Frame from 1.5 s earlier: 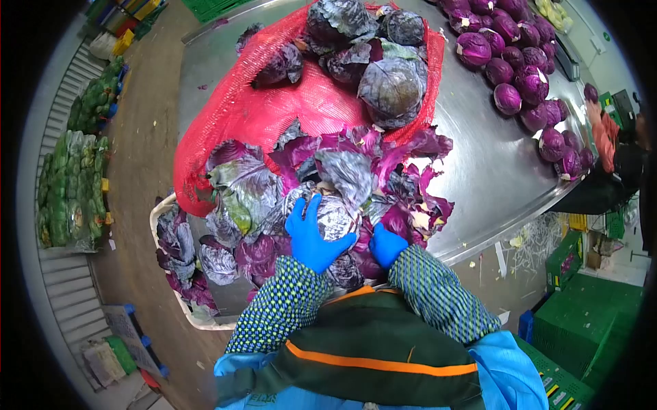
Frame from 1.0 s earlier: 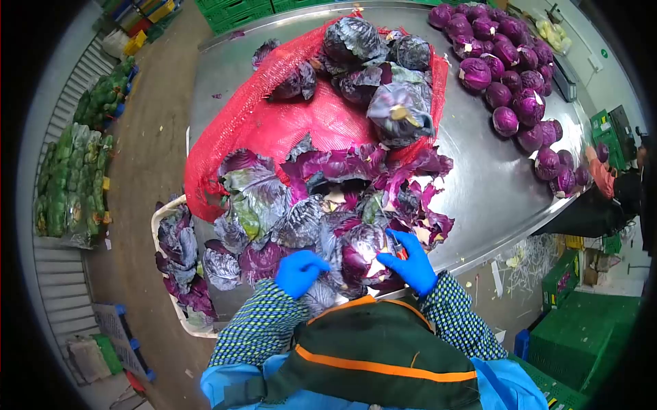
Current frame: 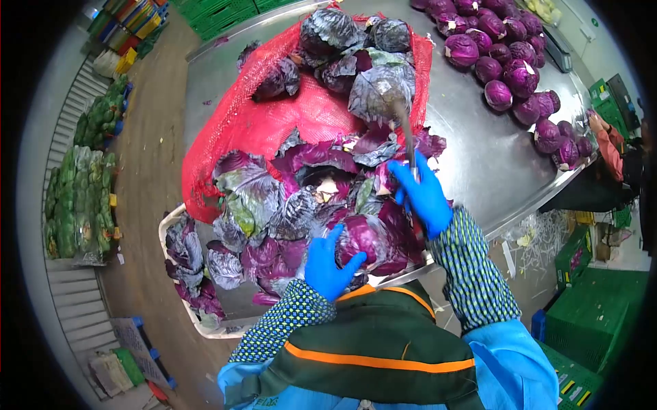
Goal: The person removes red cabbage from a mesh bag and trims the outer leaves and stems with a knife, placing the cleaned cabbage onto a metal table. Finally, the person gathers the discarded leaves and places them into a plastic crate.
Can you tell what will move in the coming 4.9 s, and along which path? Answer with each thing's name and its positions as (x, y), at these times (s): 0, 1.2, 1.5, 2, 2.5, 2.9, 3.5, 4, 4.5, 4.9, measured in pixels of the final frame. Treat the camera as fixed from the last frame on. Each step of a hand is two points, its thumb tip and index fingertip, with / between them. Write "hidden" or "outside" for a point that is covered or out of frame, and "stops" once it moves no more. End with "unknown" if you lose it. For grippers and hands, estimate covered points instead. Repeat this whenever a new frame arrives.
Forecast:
red cabbage: (360, 241) (329, 225) (334, 225) (330, 238) (344, 235) (350, 260) (346, 242) (349, 249) (319, 237) (346, 253)
curved knife with red handle: (411, 159) (393, 215) (341, 204) (364, 214) (388, 225) (381, 226) (356, 218) (369, 201) (389, 224) (384, 233)
left hand: (361, 260)/(337, 229) (336, 239)/(298, 210) (353, 244)/(309, 208) (334, 263)/(306, 218) (332, 262)/(318, 230) (328, 293)/(337, 208) (361, 266)/(326, 220) (362, 272)/(329, 229) (343, 279)/(282, 230) (324, 251)/(312, 219)
right hand: (396, 165)/(397, 159) (386, 229)/(391, 220) (353, 220)/(344, 200) (365, 194)/(367, 185) (384, 227)/(362, 216) (368, 224)/(351, 233) (373, 236)/(368, 217) (374, 216)/(372, 203) (376, 205)/(366, 195) (374, 228)/(354, 218)

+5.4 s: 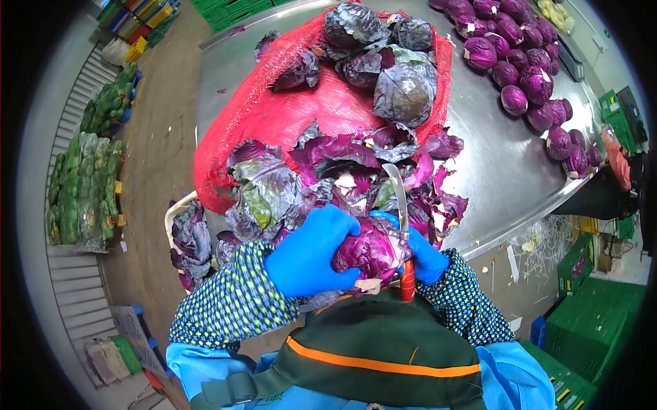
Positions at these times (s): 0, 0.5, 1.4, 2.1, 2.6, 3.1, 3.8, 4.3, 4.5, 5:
red cabbage: (368, 252) (373, 245) (347, 251) (324, 228) (326, 221) (365, 244) (368, 252) (363, 255) (355, 249) (347, 236)
curved knife with red handle: (404, 232) (418, 228) (408, 195) (414, 177) (422, 189) (409, 212) (386, 226) (395, 231) (420, 199) (423, 209)
left hand: (353, 271)/(359, 230) (313, 209)/(314, 204) (315, 258)/(314, 204) (312, 246)/(340, 222) (294, 236)/(335, 216) (376, 265)/(340, 223) (377, 279)/(352, 229) (370, 285)/(347, 233) (366, 291)/(331, 235) (368, 280)/(320, 227)
right hand: (403, 233)/(375, 214) (415, 239)/(395, 216) (394, 239)/(378, 204) (399, 177)/(392, 185) (411, 177)/(406, 175) (400, 235)/(404, 215) (397, 245)/(393, 225) (387, 238)/(389, 232) (407, 215)/(409, 203) (402, 224)/(402, 208)

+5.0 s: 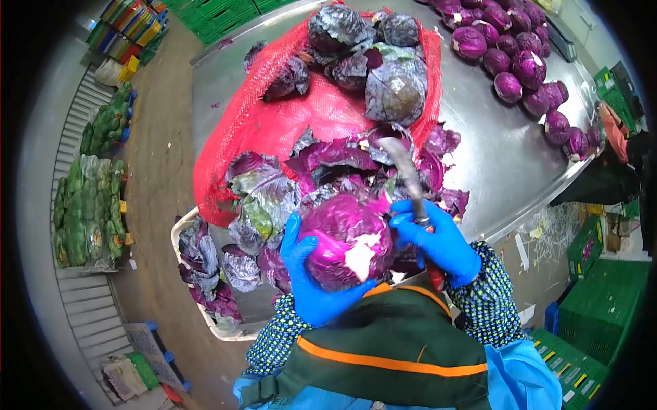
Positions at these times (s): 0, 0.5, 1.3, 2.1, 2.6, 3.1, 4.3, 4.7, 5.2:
red cabbage: (344, 243) (348, 255) (346, 242) (315, 236) (325, 227) (330, 245) (505, 184) (544, 131) (544, 131)
red cabbage: (396, 92) (396, 92) (396, 92) (396, 92) (396, 92) (396, 92) (396, 92) (396, 92) (387, 102)
curved knife with red handle: (420, 210) (419, 201) (396, 232) (427, 194) (401, 267) (426, 207) (504, 218) (453, 91) (420, 94)
brownish-grey cabbage leaf: hidden hidden hidden hidden hidden hidden (395, 85) (377, 111) (289, 128)
left hand: (369, 285)/(315, 237) (347, 302)/(285, 210) (367, 278)/(311, 213) (292, 271)/(282, 225) (275, 240)/(304, 217) (305, 285)/(298, 214) (386, 115)/(360, 120) (376, 107)/(372, 97) (384, 93)/(381, 93)
right hand: (399, 227)/(398, 210) (406, 206)/(404, 177) (409, 252)/(400, 228) (408, 210)/(410, 204) (358, 284)/(367, 268) (392, 228)/(394, 176) (531, 191)/(519, 177) (440, 99)/(435, 96) (400, 94)/(408, 86)

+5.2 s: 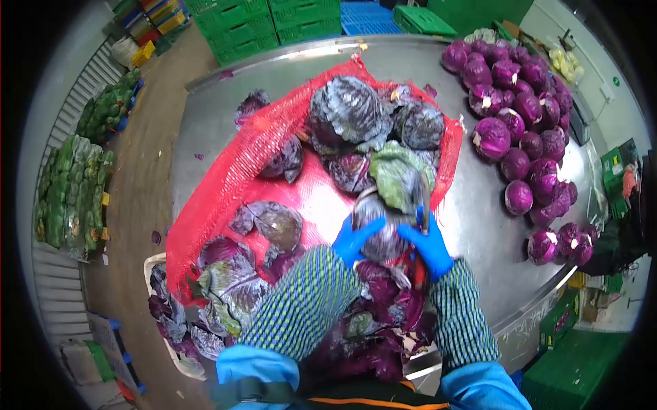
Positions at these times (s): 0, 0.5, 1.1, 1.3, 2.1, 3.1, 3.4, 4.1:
red cabbage: (383, 228) (324, 351) (325, 352) (319, 350) (334, 375) (338, 369) (329, 364) (331, 360)
curved knife with red handle: (423, 228) (425, 333) (363, 355) (349, 366) (384, 354) (402, 318) (360, 356) (358, 359)
left hand: (382, 223)/(380, 209) (312, 359)/(294, 333) (332, 374)/(312, 328) (327, 367)/(298, 325) (305, 390)/(291, 336) (334, 378)/(327, 355) (312, 338)/(310, 331) (319, 359)/(320, 351)
right hand: (400, 229)/(413, 209) (417, 316)/(424, 292) (357, 377)/(366, 356) (350, 385)/(357, 364) (371, 366)/(376, 344) (390, 313)/(390, 299) (347, 371)/(357, 356) (339, 380)/(357, 352)

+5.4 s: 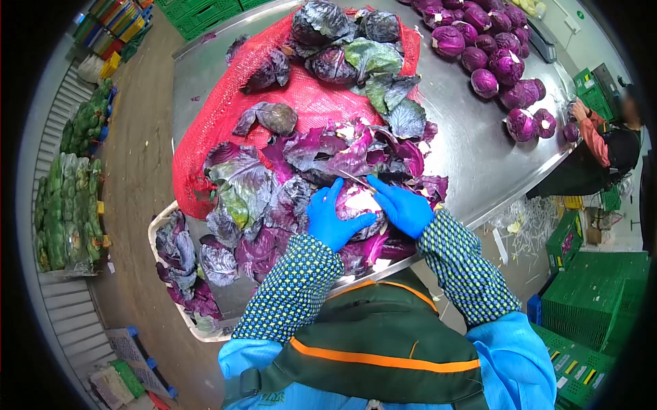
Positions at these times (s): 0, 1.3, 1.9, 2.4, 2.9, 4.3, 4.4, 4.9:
red cabbage: (358, 210) (354, 219) (353, 218) (356, 218) (353, 218) (348, 235) (348, 236) (344, 216)
curved knife with red handle: (368, 186) (383, 189) (412, 188) (379, 194) (376, 191) (368, 199) (370, 198) (371, 205)
left hand: (370, 220)/(336, 181) (333, 233)/(330, 211) (348, 232)/(354, 207) (352, 234)/(350, 211) (341, 225)/(347, 204) (314, 225)/(314, 213) (281, 216)/(280, 204) (354, 241)/(327, 193)
right hand: (379, 198)/(373, 179) (374, 202)/(378, 185) (396, 184)/(396, 179) (362, 218)/(372, 194) (360, 216)/(370, 193) (358, 221)/(358, 206) (359, 218)/(360, 205) (379, 226)/(376, 205)

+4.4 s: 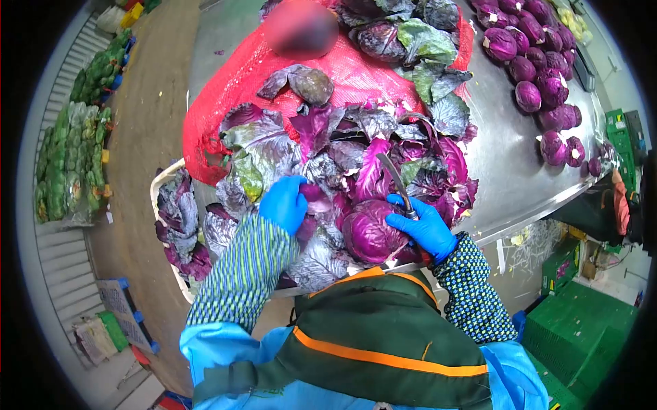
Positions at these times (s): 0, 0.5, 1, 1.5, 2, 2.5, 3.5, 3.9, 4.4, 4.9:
red cabbage: (373, 231) (373, 209) (364, 232) (375, 238) (375, 228) (388, 224) (393, 217) (386, 226) (398, 212) (402, 206)
curved knife with red handle: (402, 195) (404, 203) (397, 191) (420, 191) (397, 210) (416, 201) (455, 218) (434, 226) (427, 212) (426, 171)
large purple cabbage leaf: hidden hidden hidden (372, 205) (417, 94) stops
left hand: (302, 196)/(303, 183) (378, 237)/(358, 181) (369, 259)/(340, 197) (354, 222)/(345, 214) (352, 252)/(345, 212) (360, 224)/(365, 212) (361, 247)/(357, 204) (363, 256)/(351, 201) (408, 235)/(372, 183) (410, 230)/(383, 182)
right hand: (389, 215)/(390, 199) (409, 227)/(409, 204) (384, 211)/(389, 202) (399, 225)/(405, 214) (386, 232)/(395, 200) (399, 234)/(406, 201) (435, 223)/(431, 213) (422, 229)/(414, 210) (434, 244)/(432, 217) (430, 193)/(427, 171)

